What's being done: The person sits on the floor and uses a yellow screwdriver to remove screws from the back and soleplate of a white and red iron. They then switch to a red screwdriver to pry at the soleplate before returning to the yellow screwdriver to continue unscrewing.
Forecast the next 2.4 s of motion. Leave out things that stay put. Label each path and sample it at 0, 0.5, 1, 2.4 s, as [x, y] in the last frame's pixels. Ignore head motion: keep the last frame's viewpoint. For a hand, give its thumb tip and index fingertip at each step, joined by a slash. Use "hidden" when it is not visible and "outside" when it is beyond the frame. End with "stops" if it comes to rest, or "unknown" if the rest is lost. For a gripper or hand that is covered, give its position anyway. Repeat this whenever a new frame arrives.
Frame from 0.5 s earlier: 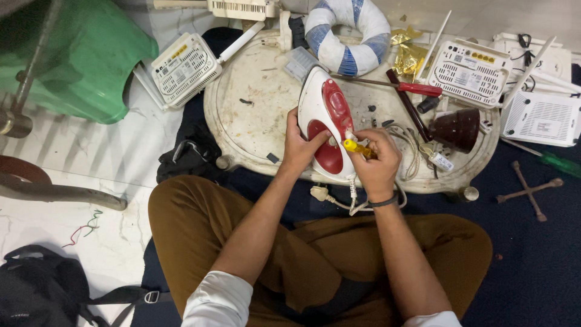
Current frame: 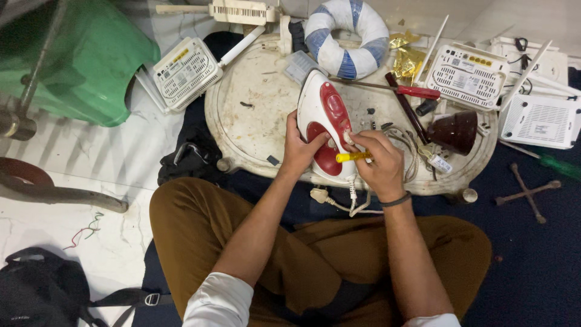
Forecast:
yellow screwdriver: [352, 156] [347, 158] [345, 161] [343, 148]
right hand: [352, 147]/[354, 136] [348, 141]/[359, 143] [349, 142]/[357, 138] [350, 134]/[360, 138]

